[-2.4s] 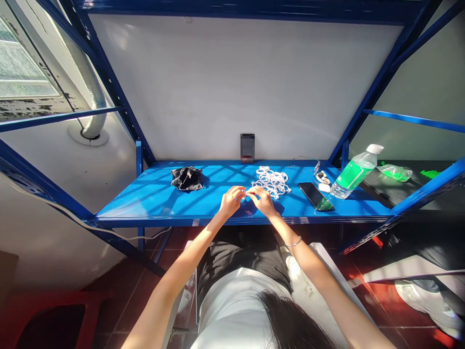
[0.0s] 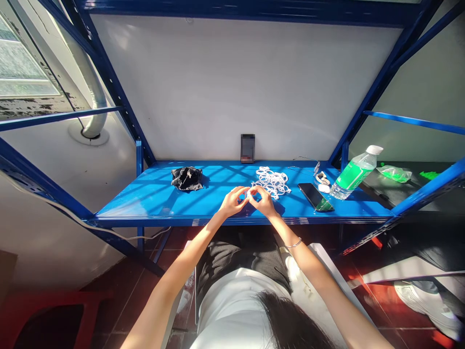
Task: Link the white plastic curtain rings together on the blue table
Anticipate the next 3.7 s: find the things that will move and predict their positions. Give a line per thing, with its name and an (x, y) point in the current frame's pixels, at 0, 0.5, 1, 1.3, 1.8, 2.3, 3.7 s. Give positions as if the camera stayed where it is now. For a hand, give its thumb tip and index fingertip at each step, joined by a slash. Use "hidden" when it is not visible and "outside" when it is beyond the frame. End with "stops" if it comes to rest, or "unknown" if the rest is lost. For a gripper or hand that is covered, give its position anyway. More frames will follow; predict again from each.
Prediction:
right hand: (250, 194)/(249, 194) (250, 193)/(247, 193) (250, 192)/(248, 193) (250, 192)/(247, 193) (249, 192)/(246, 192) (250, 192)/(246, 192) (260, 196)/(255, 191)

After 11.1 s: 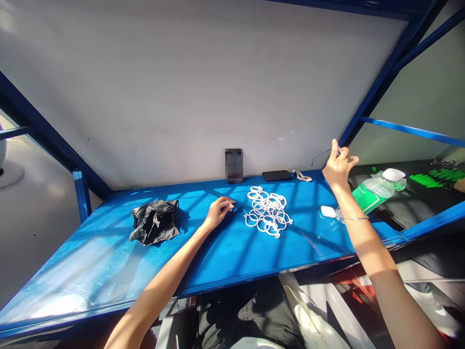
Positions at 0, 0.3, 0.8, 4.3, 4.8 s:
white plastic curtain ring: (230, 206) (231, 206) (231, 206) (230, 226) (229, 226)
thin wire-frame glasses: (325, 160) (323, 171) (324, 171) (335, 196) (335, 196)
left hand: (234, 205)/(236, 203) (234, 205)/(237, 204) (234, 206)/(237, 204) (237, 222)/(237, 217) (239, 225)/(239, 219)
right hand: (331, 162)/(336, 142) (326, 163)/(331, 146) (324, 162)/(328, 148) unknown

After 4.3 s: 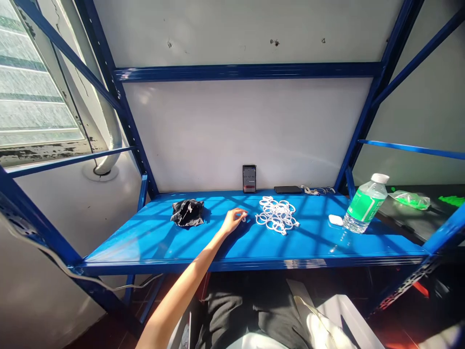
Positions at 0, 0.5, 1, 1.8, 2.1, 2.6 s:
white plastic curtain ring: (243, 216) (243, 215) (249, 220) (253, 228) stops
left hand: (249, 211)/(250, 212) (250, 212)/(251, 212) (253, 218)/(254, 214) (258, 232)/(259, 222) (258, 231)/(257, 219) (257, 231)/(257, 218)

